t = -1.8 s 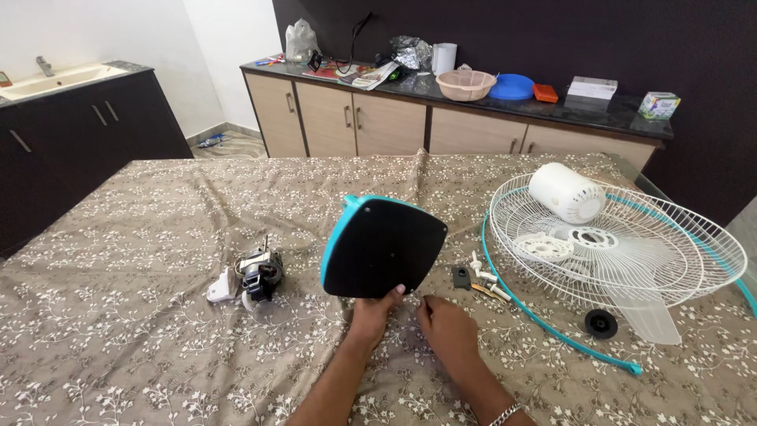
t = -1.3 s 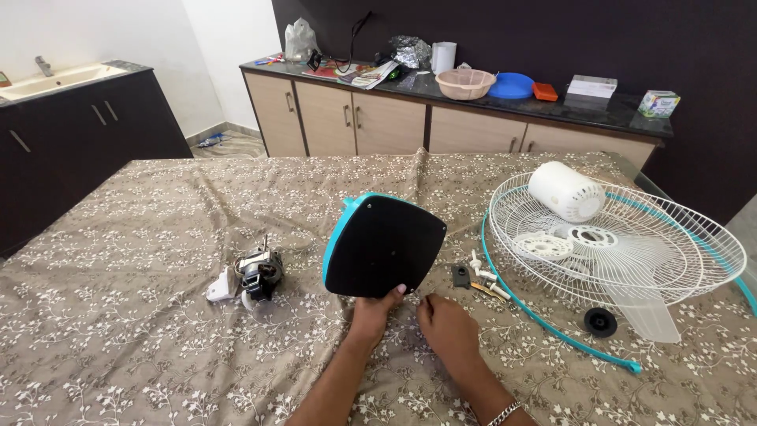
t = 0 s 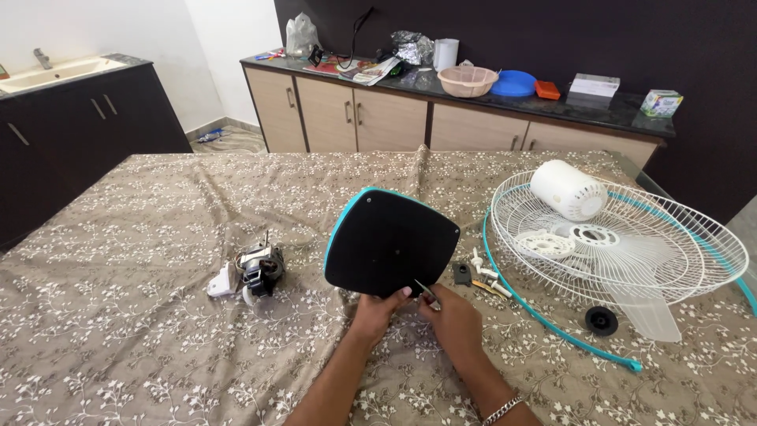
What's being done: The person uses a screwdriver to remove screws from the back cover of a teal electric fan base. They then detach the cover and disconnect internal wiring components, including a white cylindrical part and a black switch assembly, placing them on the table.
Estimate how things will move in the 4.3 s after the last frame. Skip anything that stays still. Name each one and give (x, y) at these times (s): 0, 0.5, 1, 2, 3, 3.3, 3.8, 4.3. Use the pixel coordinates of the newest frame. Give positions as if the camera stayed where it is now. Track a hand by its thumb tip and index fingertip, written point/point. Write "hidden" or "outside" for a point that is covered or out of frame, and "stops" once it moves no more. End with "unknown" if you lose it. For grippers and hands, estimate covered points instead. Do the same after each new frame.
teal fan base: (373, 231) (374, 229) (376, 229) (363, 226) (367, 227) (371, 224) (393, 225) (389, 219)
black base cover: (392, 243) (393, 241) (395, 241) (381, 238) (378, 235) (380, 230) (402, 228) (408, 229)
green-handled screwdriver: (429, 295) (430, 299) (429, 296) (468, 289) (480, 280) (468, 282) (454, 281) (420, 300)
small silver screw: (457, 231) (456, 231) (459, 230) (439, 218) (441, 249) (438, 255) (438, 275) (406, 284)
small silver screw: (368, 199) (370, 196) (376, 191) (358, 190) (383, 177) (399, 170) (443, 179) (463, 212)
left hand: (410, 289)/(396, 270) (411, 289)/(395, 273) (412, 289)/(393, 273) (404, 283)/(382, 269) (368, 266)/(353, 256) (378, 267)/(363, 261) (394, 278)/(378, 255) (390, 275)/(366, 256)
right hand: (420, 303)/(428, 293) (422, 303)/(429, 294) (420, 304)/(431, 291) (458, 301)/(459, 297) (466, 274)/(471, 265) (457, 280)/(457, 268) (442, 280)/(447, 256) (420, 308)/(413, 289)

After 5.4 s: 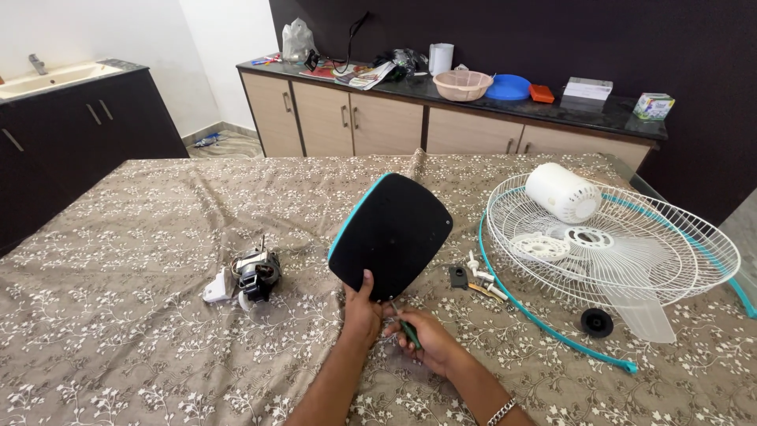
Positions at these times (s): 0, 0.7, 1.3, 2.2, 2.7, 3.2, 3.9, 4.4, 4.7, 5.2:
black base cover: (390, 237) (397, 236) (412, 242) (411, 241) (409, 241) (415, 243) (406, 240) (411, 243) stops
green-handled screwdriver: (407, 329) (411, 322) (417, 314) (416, 312) (415, 310) (411, 308) (408, 311) (411, 308) stops
small silver screw: (448, 221) (454, 221) (463, 229) hidden hidden hidden (456, 227) (463, 234) (466, 235) hidden
left hand: (368, 271)/(354, 262) (372, 274)/(355, 261) (386, 281)/(359, 262) (387, 280)/(352, 273) (388, 279)/(353, 273) (393, 282)/(369, 267) (384, 279)/(354, 269) (388, 280)/(363, 266) stops
right hand: (404, 312)/(389, 315) (410, 307)/(393, 312) (411, 310)/(405, 311) (408, 309)/(414, 304) (412, 311)/(411, 302) (409, 313)/(412, 301) (403, 315)/(407, 308) (408, 312)/(411, 298) (406, 307)/(412, 302) (406, 310)/(413, 305)

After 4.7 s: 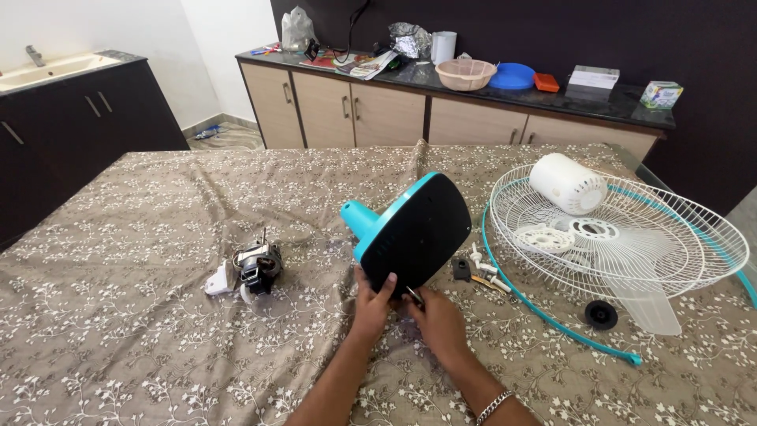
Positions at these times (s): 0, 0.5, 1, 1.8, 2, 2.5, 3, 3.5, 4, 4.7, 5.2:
teal fan base: (387, 225) (387, 226) (389, 226) (390, 226) (391, 225) (375, 224) (372, 224) (378, 233) (411, 246) (374, 229) (340, 230)
black base cover: (416, 235) (418, 237) (422, 238) (421, 239) (422, 238) (401, 232) (398, 231) (408, 244) (414, 252) (375, 233) (340, 240)
green-handled screwdriver: (416, 298) (417, 298) (415, 297) (416, 297) (416, 295) (450, 296) (471, 301) (489, 276) (476, 276) (453, 278) (413, 300)
small silver screw: (468, 227) hidden hidden hidden hidden (454, 219) (450, 221) (446, 262) (442, 306) (406, 283) (388, 275)
left hand: (392, 274)/(366, 260) (393, 276)/(359, 264) (397, 277)/(364, 261) (395, 278)/(360, 267) (397, 276)/(360, 267) (379, 270)/(355, 260) (373, 268)/(353, 260) (368, 266)/(358, 257) (361, 263)/(353, 255) (385, 267)/(377, 259) (371, 267)/(361, 260)
right hand: (408, 300)/(414, 296) (408, 303)/(415, 298) (403, 308)/(414, 296) (406, 304)/(412, 301) (406, 309)/(411, 292) (436, 306)/(436, 298) (460, 315)/(461, 312) (469, 271)/(475, 262) (454, 271)/(458, 278) (444, 285)/(445, 283) (416, 297)/(402, 286)

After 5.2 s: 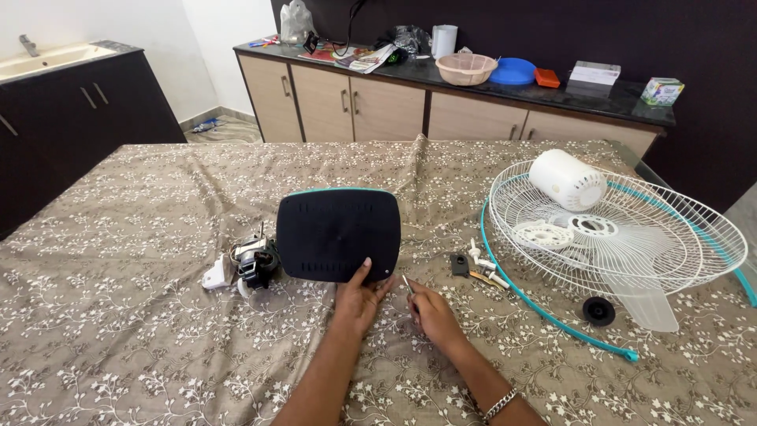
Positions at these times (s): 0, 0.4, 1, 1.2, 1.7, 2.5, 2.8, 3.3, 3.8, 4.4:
teal fan base: (338, 225) (340, 226) (345, 219) (347, 219) (347, 221) (355, 232) (356, 231) (356, 222) stops
black base cover: (338, 235) (340, 237) (360, 249) (362, 249) (362, 252) (373, 262) (375, 261) (374, 253) stops
small silver screw: (387, 271) (394, 270) (401, 275) (403, 277) stops
left hand: (369, 263)/(360, 255) (376, 267)/(366, 256) (387, 276)/(374, 260) (389, 276)/(376, 258) (389, 277)/(377, 259) (392, 280)/(381, 259) (394, 281)/(381, 260) stops
right hand: (415, 292)/(400, 281) (413, 291)/(405, 288) (417, 286)/(404, 287) (414, 291)/(399, 290) (416, 289)/(399, 292) (413, 291)/(412, 290) (414, 290)/(413, 288) (416, 291)/(417, 292) (415, 290)/(420, 294) (415, 291)/(416, 285)

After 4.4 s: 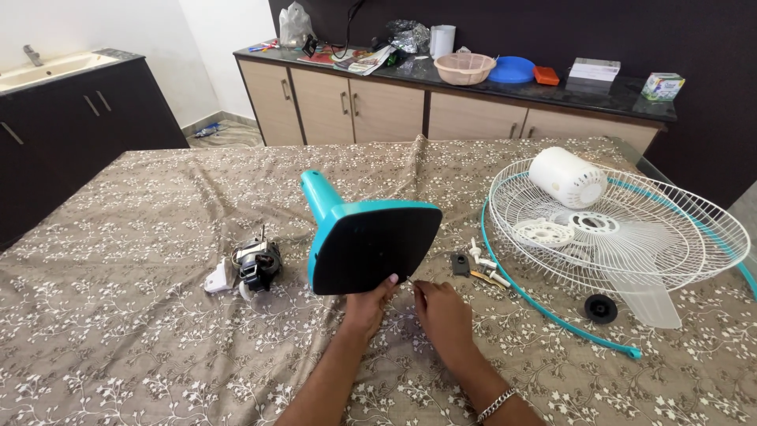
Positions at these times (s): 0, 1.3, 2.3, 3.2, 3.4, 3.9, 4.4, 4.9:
teal fan base: (356, 219) (368, 227) (374, 228) (373, 228) (377, 229) (375, 228) (369, 222) (368, 220)
black base cover: (376, 250) (380, 241) (383, 239) (382, 236) (384, 235) (386, 235) (391, 232) (388, 229)
green-handled screwdriver: (420, 291) (427, 284) (429, 286) (426, 285) (430, 284) (424, 287) (468, 284) (472, 293)
left hand: (396, 277)/(386, 262) (402, 280)/(396, 264) (404, 281)/(391, 263) (402, 278)/(391, 264) (403, 278)/(394, 265) (405, 279)/(390, 265) (392, 267)/(370, 254) (371, 258)/(359, 250)
right hand: (416, 290)/(417, 284) (418, 283)/(421, 291) (419, 284)/(429, 295) (418, 294)/(426, 278) (421, 295)/(428, 285) (419, 296)/(426, 282) (457, 289)/(459, 280) (458, 299)/(458, 293)

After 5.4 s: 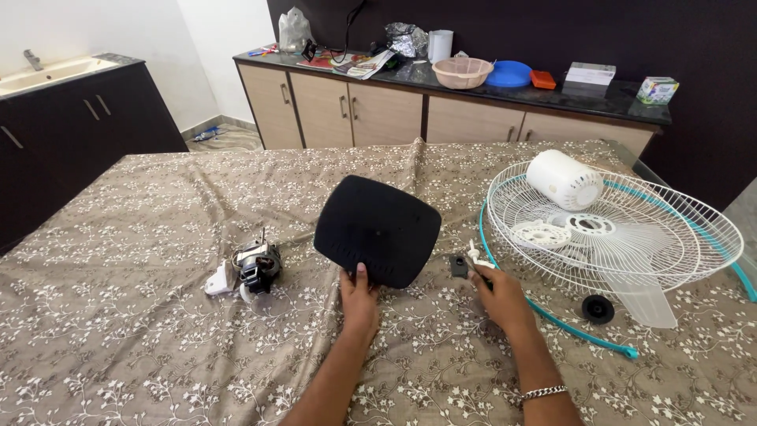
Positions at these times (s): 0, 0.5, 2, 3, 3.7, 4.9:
teal fan base: (376, 228) (399, 228) (395, 225) (398, 231) stops
black base cover: (377, 232) (401, 243) (396, 244) (401, 313) (378, 313) (383, 326)
green-handled screwdriver: (481, 277) (472, 276) (459, 268) (481, 276) (472, 292) hidden
left hand: (359, 264)/(348, 261) (391, 269)/(402, 283) (362, 254)/(340, 257) (355, 274)/(342, 259) (333, 272)/(325, 261) (407, 288)/(400, 278)
right hand: (472, 275)/(476, 269) (455, 278)/(460, 275) (442, 274)/(453, 262) (470, 272)/(476, 258) (457, 290)/(464, 288) (456, 314)/(453, 308)

